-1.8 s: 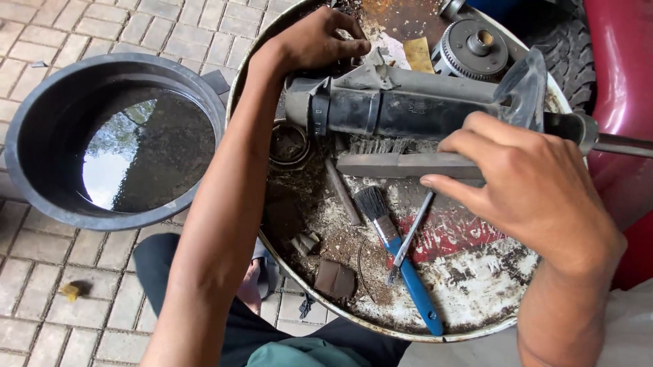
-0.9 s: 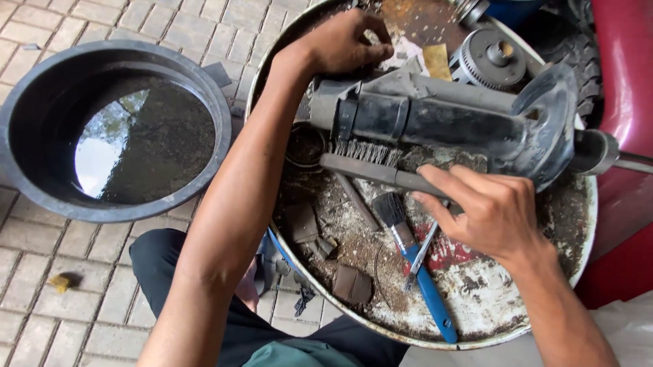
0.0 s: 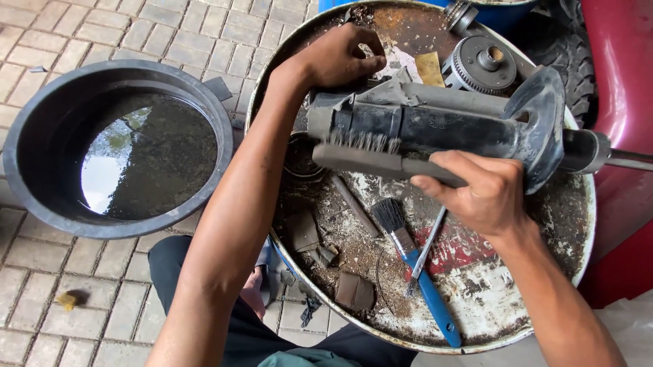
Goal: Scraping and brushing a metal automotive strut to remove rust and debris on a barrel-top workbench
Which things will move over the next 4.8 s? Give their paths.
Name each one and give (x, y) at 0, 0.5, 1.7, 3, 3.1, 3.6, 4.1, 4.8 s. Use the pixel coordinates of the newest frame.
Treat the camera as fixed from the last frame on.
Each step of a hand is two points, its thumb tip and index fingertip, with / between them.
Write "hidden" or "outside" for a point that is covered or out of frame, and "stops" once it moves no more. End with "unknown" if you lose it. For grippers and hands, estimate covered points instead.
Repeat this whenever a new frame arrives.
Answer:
wooden-handled wire brush: (394, 165) (391, 169) (393, 164) (387, 179) (393, 187) (476, 139) (388, 108) (378, 125)
right hand: (418, 186)/(429, 165) (414, 187)/(427, 166) (416, 187)/(425, 167) (412, 196)/(421, 174) (424, 197)/(425, 179) (568, 129)/(576, 77) (415, 108)/(403, 77) (374, 145)/(370, 112)

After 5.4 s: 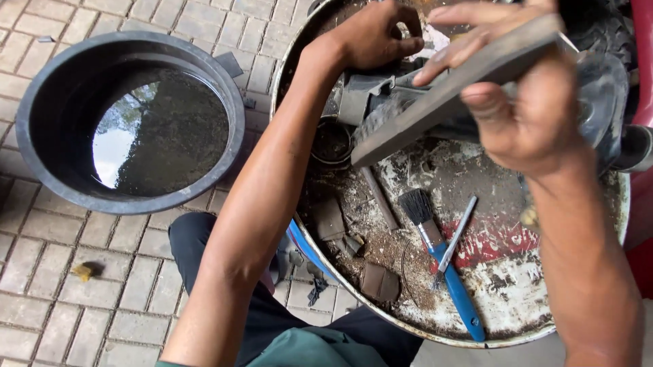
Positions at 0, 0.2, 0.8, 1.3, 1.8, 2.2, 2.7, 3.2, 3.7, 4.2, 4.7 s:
wooden-handled wire brush: (444, 97) (455, 93) (444, 95) (421, 113) (456, 88) (431, 120) (572, 122) (394, 143) (357, 157) (380, 120) (361, 148)
left hand: (423, 45)/(420, 39) (422, 45)/(419, 37) (424, 43)/(418, 39) (420, 45)/(417, 41) (429, 45)/(419, 39) (421, 44)/(423, 39) (426, 46)/(426, 41) (397, 43)/(405, 44) (402, 45)/(397, 49) (400, 44)/(416, 35) (404, 42)/(403, 50)
right hand: (469, 100)/(451, 57) (483, 93)/(472, 62) (472, 89)/(477, 27) (463, 101)/(444, 46) (480, 88)/(469, 39) (474, 113)/(460, 82) outside/(651, 88) (447, 25)/(416, 78) (405, 6)/(375, 50) outside/(434, 16) (413, 1)/(387, 38)

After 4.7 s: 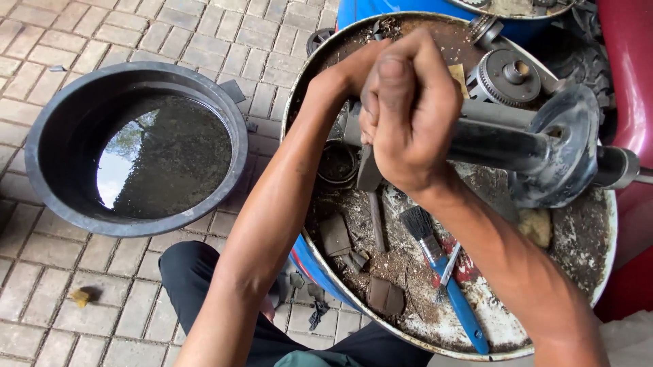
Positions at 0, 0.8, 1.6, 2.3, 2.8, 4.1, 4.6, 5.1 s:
wooden-handled wire brush: (368, 166) (384, 131) (391, 138) (490, 138) (484, 172) (424, 129) (407, 146) (451, 118)
left hand: (396, 71)/(396, 77) (398, 73)/(401, 69) (401, 74)/(415, 66) (413, 72)/(413, 70) stops
right hand: (407, 52)/(386, 76) (475, 20)/(460, 23) (481, 40)/(447, 62) (629, 92)/(594, 93) (492, 178)/(521, 139) (421, 146)/(424, 110) (408, 150)/(414, 110) (438, 137)/(455, 86)

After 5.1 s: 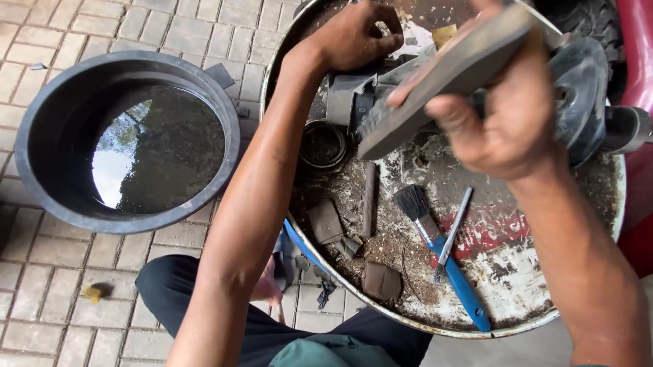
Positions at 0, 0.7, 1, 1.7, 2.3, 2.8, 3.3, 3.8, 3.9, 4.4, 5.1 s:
wooden-handled wire brush: (439, 87) (544, 57) (581, 129) (491, 180) (507, 148) (506, 152) (485, 153) (504, 165) (515, 171) (485, 171) (470, 148)
right hand: (424, 109)/(442, 48) outside/(632, 26) outside/(651, 122) (476, 197)/(499, 167) (502, 156)/(523, 129) (507, 154)/(512, 124) (478, 172)/(492, 139) (496, 191)/(517, 144) (512, 199)/(526, 151) (471, 193)/(481, 149) (472, 168)/(480, 134)

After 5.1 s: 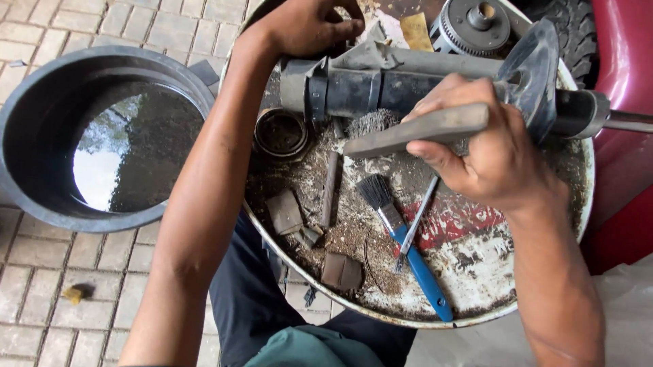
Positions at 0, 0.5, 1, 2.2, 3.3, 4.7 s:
wooden-handled wire brush: (413, 131) (415, 130) (465, 111) (416, 148) (374, 135) (389, 132)
right hand: (415, 152)/(423, 117) (414, 151)/(423, 111) (489, 120)/(510, 78) (429, 162)/(437, 121) (385, 143)/(405, 111) (397, 144)/(424, 105)

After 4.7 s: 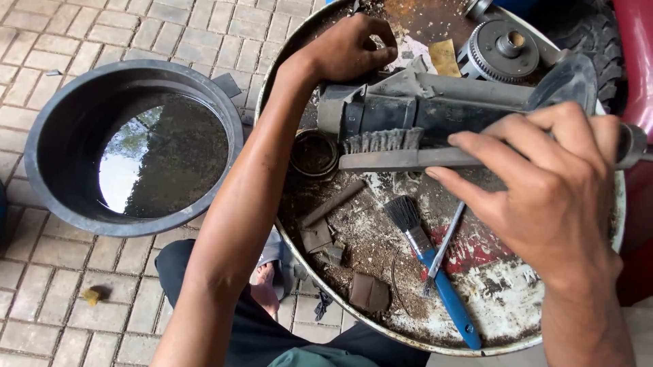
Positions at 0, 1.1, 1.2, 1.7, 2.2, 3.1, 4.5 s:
wooden-handled wire brush: (423, 158) (631, 219) (626, 240) hidden hidden hidden hidden
black metal automotive strut: (469, 112) (491, 131) (492, 134) (491, 133) (495, 136) (503, 141) (507, 152)
thin silver brush: (446, 245) (446, 245) (446, 245) (446, 245) (446, 245) (446, 245) (578, 254)
left hand: (396, 51)/(398, 47) (344, 71)/(355, 85) (347, 76)/(359, 76) (346, 77)/(351, 69) (345, 86)/(352, 91) (344, 75)/(358, 90) (344, 96)/(363, 86)
right hand: (431, 170)/(460, 135) (650, 79)/outside (616, 95)/outside (575, 106)/(588, 75) (588, 105)/(611, 71) (506, 217)/(456, 214) (507, 205)/(529, 222)

